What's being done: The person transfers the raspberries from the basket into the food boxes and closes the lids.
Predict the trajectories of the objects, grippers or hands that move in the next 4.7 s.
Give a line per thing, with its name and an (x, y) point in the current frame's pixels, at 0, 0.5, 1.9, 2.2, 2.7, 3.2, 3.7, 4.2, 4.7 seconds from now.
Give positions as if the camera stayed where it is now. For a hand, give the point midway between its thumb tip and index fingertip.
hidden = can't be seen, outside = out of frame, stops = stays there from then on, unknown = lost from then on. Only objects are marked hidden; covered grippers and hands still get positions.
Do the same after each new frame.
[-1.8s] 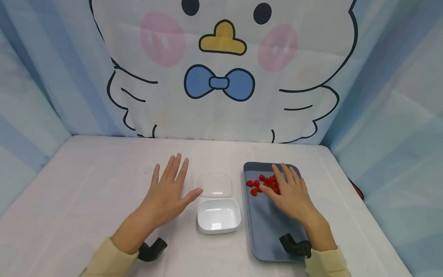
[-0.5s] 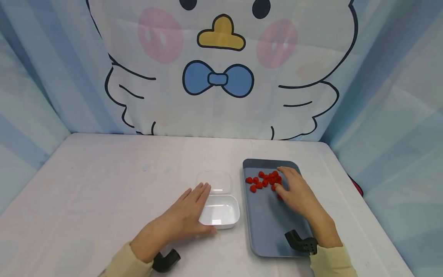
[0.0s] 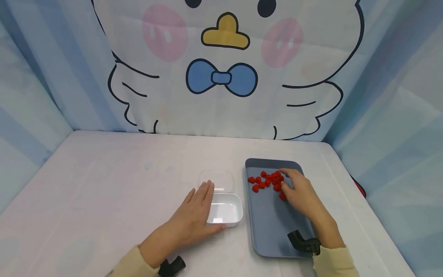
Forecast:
small red raspberry: (283, 196) (283, 196) (283, 196) (284, 195) (284, 193) (283, 186) (277, 181) (268, 179) (259, 180)
right hand: (282, 176) (286, 175) (282, 195) (281, 195) (282, 193) (278, 185) (269, 177) (259, 178) (254, 181)

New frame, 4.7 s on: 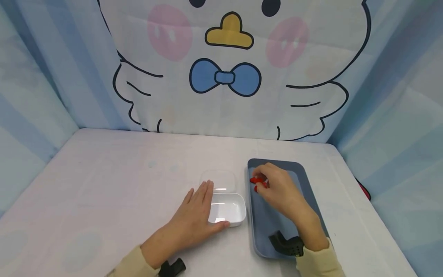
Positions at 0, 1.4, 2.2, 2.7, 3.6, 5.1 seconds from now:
small red raspberry: (261, 180) (228, 198) (226, 204) (225, 212) stops
right hand: (256, 182) (227, 198) (224, 203) (229, 195) (255, 180) (256, 190)

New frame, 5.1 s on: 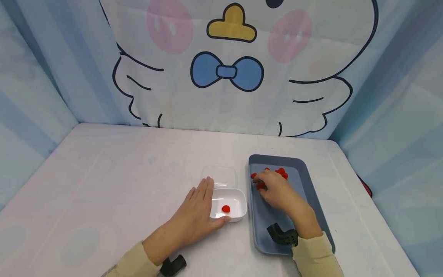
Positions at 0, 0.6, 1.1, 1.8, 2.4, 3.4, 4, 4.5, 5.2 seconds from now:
small red raspberry: (260, 185) (260, 187) (261, 186) (263, 183) (263, 182) (253, 183) (240, 187) (234, 190) (227, 196)
right hand: (257, 187) (257, 190) (257, 190) (259, 186) (259, 184) (248, 186) (237, 190) (229, 193) (224, 199)

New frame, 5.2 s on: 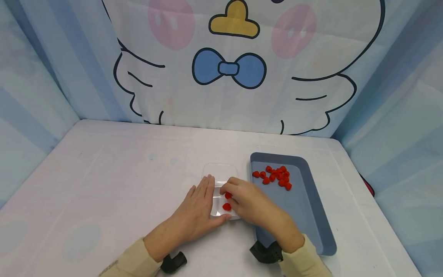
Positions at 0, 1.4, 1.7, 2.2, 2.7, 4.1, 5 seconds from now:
right hand: (225, 197) (244, 183) (253, 178) (265, 175) (264, 178) (269, 182) (272, 185)

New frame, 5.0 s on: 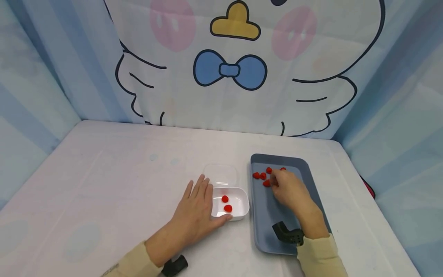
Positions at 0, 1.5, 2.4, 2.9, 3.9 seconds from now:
right hand: (273, 186) (270, 186) (271, 184) (270, 184) (265, 178)

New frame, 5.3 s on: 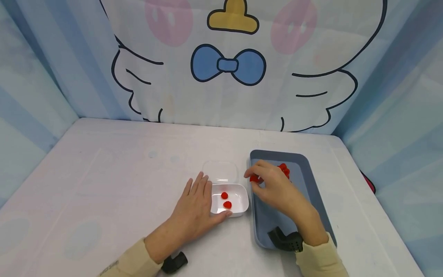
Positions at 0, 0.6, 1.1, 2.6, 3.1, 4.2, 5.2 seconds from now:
small red raspberry: (254, 178) (242, 185) (237, 190) (235, 197) stops
right hand: (250, 181) (237, 189) (232, 193) (267, 171) (269, 172) (273, 174) (273, 176)

